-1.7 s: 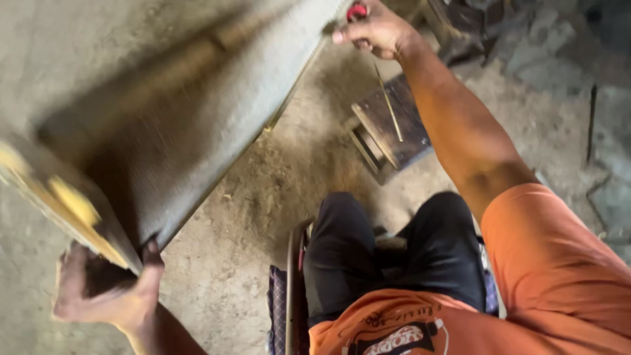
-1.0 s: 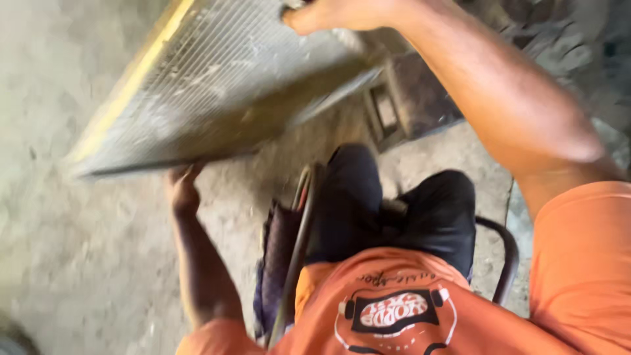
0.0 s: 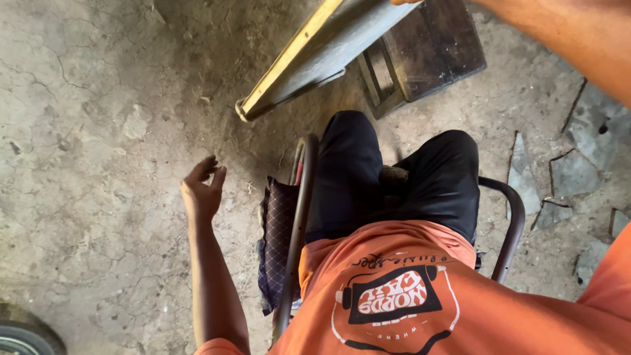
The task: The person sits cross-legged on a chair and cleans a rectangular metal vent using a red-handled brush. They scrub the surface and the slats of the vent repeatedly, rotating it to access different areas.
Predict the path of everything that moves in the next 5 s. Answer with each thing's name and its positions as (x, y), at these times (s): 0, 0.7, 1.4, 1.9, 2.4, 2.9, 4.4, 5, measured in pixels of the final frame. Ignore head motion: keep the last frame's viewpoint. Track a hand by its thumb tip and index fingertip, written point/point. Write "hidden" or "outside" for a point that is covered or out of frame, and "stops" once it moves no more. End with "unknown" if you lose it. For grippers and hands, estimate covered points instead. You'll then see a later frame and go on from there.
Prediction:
rectangular metal vent (radiator core): hidden (356, 41) (447, 9) (401, 49) (427, 9) (436, 47) (449, 41) (443, 36)
thin cleaning rod with red ring handle: hidden hidden outside (376, 36) (476, 54) (557, 68) (452, 160) (502, 157)
left hand: (223, 169)/(212, 157) (274, 130)/(265, 108) (356, 44)/outside (347, 69)/(306, 14) (340, 61)/(306, 20) (348, 79)/(321, 33) (358, 84)/(334, 36) (354, 82)/(326, 37)

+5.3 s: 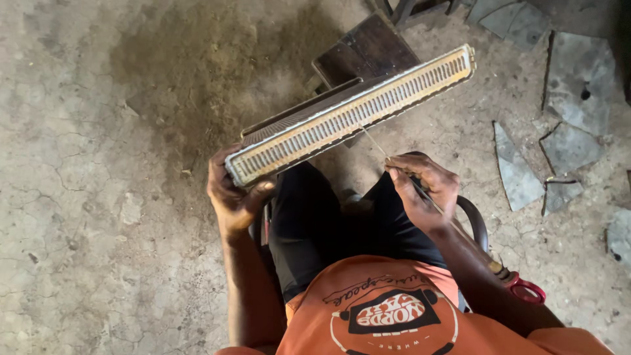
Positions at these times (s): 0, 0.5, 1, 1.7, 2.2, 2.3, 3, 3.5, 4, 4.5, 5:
rectangular metal vent (radiator core): (350, 116) (348, 112) (349, 113) (349, 114) (346, 119) (344, 117) (344, 117) (344, 116) (350, 121) (347, 105) (362, 98)
thin cleaning rod with red ring handle: (452, 219) (456, 209) (456, 208) (474, 187) (458, 125) (433, 128) (406, 127) (381, 112) (386, 115) (401, 82) (412, 74)
left hand: (272, 186)/(240, 146) (271, 185)/(236, 148) (268, 188)/(234, 151) (267, 190)/(234, 151) (268, 185)/(234, 148) (266, 185)/(233, 147) (268, 185)/(234, 147) (269, 182)/(234, 145) (274, 186)/(237, 146) (277, 175)/(236, 137) (283, 154)/(248, 116)
right hand: (392, 170)/(393, 160) (398, 162)/(399, 152) (395, 158)/(396, 148) (378, 125)/(384, 128) (432, 141)/(488, 75) (403, 134)/(439, 104) (389, 134)/(407, 107) (372, 117)/(375, 90) (377, 118)/(387, 90) (383, 91)/(403, 57) (396, 84)/(418, 51)

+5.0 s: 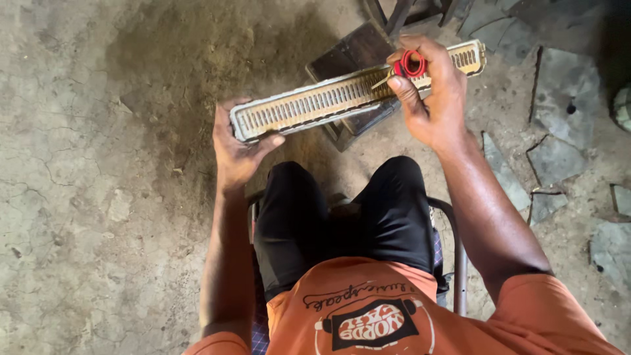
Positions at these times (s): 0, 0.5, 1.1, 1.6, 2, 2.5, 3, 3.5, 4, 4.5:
rectangular metal vent (radiator core): (357, 92) (361, 111) (362, 113) (362, 114) (355, 108) (359, 111) stops
thin cleaning rod with red ring handle: (403, 67) (405, 95) (408, 99) hidden hidden hidden hidden hidden hidden hidden
left hand: (281, 141)/(248, 104) (292, 159)/(255, 123) stops
right hand: (388, 76)/(409, 46) (412, 64)/(399, 62) (410, 75)/(397, 72) (404, 79)/(398, 76) (373, 80)/(364, 77) (415, 76)/(402, 72) (418, 73)/(401, 69) (384, 77)/(373, 76) (433, 53)/(416, 51) (396, 73)/(383, 66)

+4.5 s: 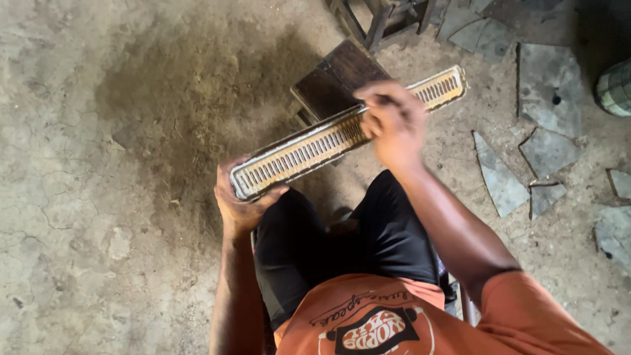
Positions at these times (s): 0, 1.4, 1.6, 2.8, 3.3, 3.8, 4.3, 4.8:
thin cleaning rod with red ring handle: hidden hidden hidden (473, 153) (440, 183) (441, 167) hidden hidden
right hand: (377, 101)/(364, 96) (368, 93)/(359, 90) (492, 71)/(487, 65) outside/(594, 105) (582, 154)/(528, 172) (543, 134)/(522, 134) (346, 107)/(334, 105) (399, 85)/(381, 88)

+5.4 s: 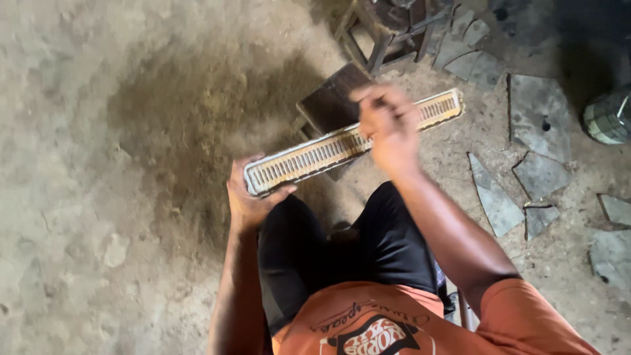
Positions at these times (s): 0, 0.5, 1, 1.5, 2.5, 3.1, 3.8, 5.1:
thin cleaning rod with red ring handle: hidden hidden hidden (366, 129) (371, 130) (428, 108) (417, 116) (498, 95)
right hand: (372, 104)/(362, 96) (350, 103)/(341, 100) (389, 80)/(377, 78) (362, 133)/(360, 107) (360, 136)/(365, 116) (411, 124)/(428, 85) (410, 135)/(424, 92) (564, 94)/(574, 52)

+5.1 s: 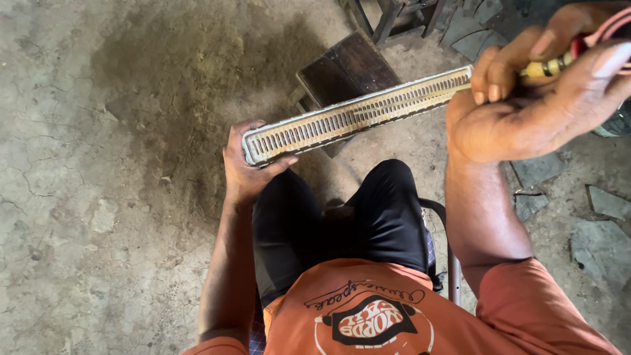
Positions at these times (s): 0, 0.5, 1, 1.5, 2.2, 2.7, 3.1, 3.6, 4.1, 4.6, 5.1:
rectangular metal vent (radiator core): (357, 116) (357, 115) (351, 119) (348, 112) (371, 113) (377, 109) (379, 104) (380, 109) (376, 106) stops
thin cleaning rod with red ring handle: (527, 72) (523, 72) (371, 113) (369, 110) (369, 110) (363, 108) (342, 89) (368, 96) (352, 102) (364, 111) (334, 108)
left hand: (294, 159)/(259, 123) (293, 159)/(259, 124) (289, 161)/(255, 125) (279, 157)/(247, 121) (324, 139)/(296, 85) (378, 113)/(381, 78) (381, 98)/(370, 66) (385, 103)/(385, 79) (363, 110)/(368, 88) (380, 112)/(381, 89) (374, 110)/(369, 92)
right hand: (602, 75)/(619, 30) (565, 71)/(605, 35) (354, 116)/(362, 96) (389, 118)/(376, 82) (399, 119)/(391, 89) (391, 124)/(387, 89) (395, 112)/(397, 84) (390, 125)/(392, 90) (390, 123)/(386, 86) stops

